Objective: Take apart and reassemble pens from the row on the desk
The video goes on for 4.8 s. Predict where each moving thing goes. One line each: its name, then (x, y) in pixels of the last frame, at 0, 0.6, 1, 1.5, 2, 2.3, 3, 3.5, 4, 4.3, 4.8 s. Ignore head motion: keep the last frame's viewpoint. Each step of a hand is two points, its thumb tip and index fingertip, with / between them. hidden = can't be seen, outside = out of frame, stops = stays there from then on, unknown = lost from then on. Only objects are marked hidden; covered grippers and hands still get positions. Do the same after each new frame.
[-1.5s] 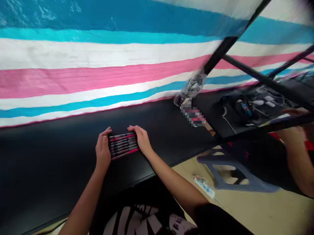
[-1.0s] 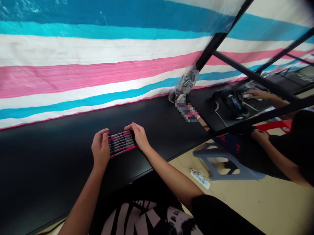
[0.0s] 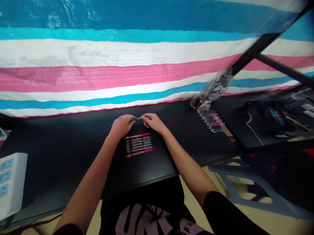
left hand: (136, 122)/(137, 120) (135, 125)/(136, 122) (136, 125)/(136, 124) (133, 122)/(133, 123) stops
right hand: (141, 117)/(141, 121) (140, 118)/(143, 123) (141, 120)/(143, 123) (149, 112)/(149, 112) (150, 109)/(151, 111) (146, 112)/(150, 113) (149, 111)/(152, 111) stops

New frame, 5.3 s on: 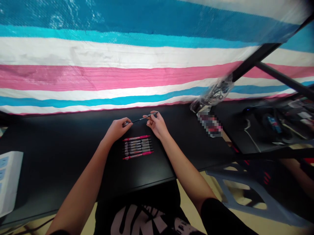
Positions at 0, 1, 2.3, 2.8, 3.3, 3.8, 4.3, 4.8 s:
left hand: (132, 124)/(131, 124) (134, 124)/(131, 126) (129, 117)/(130, 116) (129, 119)/(128, 114) (129, 119)/(131, 116) (133, 124)/(134, 122) stops
right hand: (150, 113)/(152, 113) (142, 116)/(145, 117) (144, 118)/(146, 116) (145, 118)/(146, 116) (146, 117)/(146, 116) (141, 122)/(140, 120) (142, 122)/(143, 119) (143, 121)/(145, 125)

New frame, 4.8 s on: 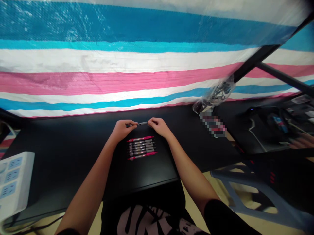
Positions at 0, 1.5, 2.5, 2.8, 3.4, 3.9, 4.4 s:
black and grey pen: (139, 124) (130, 119) (129, 121) stops
left hand: (137, 126)/(138, 124) (114, 114)/(124, 121) (113, 117)/(120, 124) (113, 118)/(120, 123) (115, 119)/(122, 123) (116, 119)/(123, 123) (113, 117)/(125, 123)
right hand: (147, 122)/(149, 126) (141, 122)/(143, 124) (148, 122)/(148, 122) (147, 123)/(146, 123) (142, 126)/(142, 124) stops

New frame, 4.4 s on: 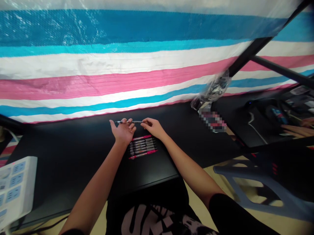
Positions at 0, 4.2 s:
left hand: (112, 119)/(124, 123) (150, 213)/(146, 200)
right hand: (141, 124)/(142, 125) (148, 218)/(152, 209)

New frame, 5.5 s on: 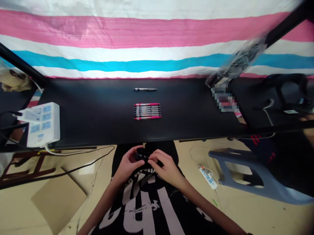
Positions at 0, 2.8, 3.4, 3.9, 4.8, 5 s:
pink pen: (147, 104) (147, 93) (148, 88) (147, 89) stops
left hand: (145, 162)/(142, 147) (140, 160)/(141, 150) (147, 90)/(146, 95) (146, 93)/(147, 92) (142, 94)/(145, 94) (141, 93)/(142, 95)
right hand: (150, 162)/(148, 161) (155, 95)/(154, 97) (153, 86)/(151, 89) (152, 88)/(153, 92) (151, 90)/(153, 91) (158, 82)/(159, 86)

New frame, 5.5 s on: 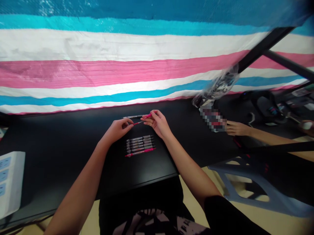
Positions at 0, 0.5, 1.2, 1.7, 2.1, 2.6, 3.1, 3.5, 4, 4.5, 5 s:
pink pen: (136, 123) (135, 122) (134, 122) (135, 121) (136, 119) (126, 117) (132, 120) (134, 122) stops
left hand: (133, 126)/(133, 126) (132, 124)/(132, 125) (132, 124)/(131, 125) (133, 123)/(132, 123) (132, 123)/(131, 121) (126, 119)/(124, 118) (131, 122)/(129, 121) (132, 124)/(131, 124) stops
right hand: (152, 110)/(152, 114) (150, 112)/(151, 114) (142, 119)/(145, 114) (144, 117)/(142, 116) (147, 114)/(146, 113) (148, 114)/(146, 113) (150, 113)/(149, 112) (147, 115)/(146, 114) (146, 115)/(146, 114) (145, 116)/(145, 115) (143, 117)/(143, 116)

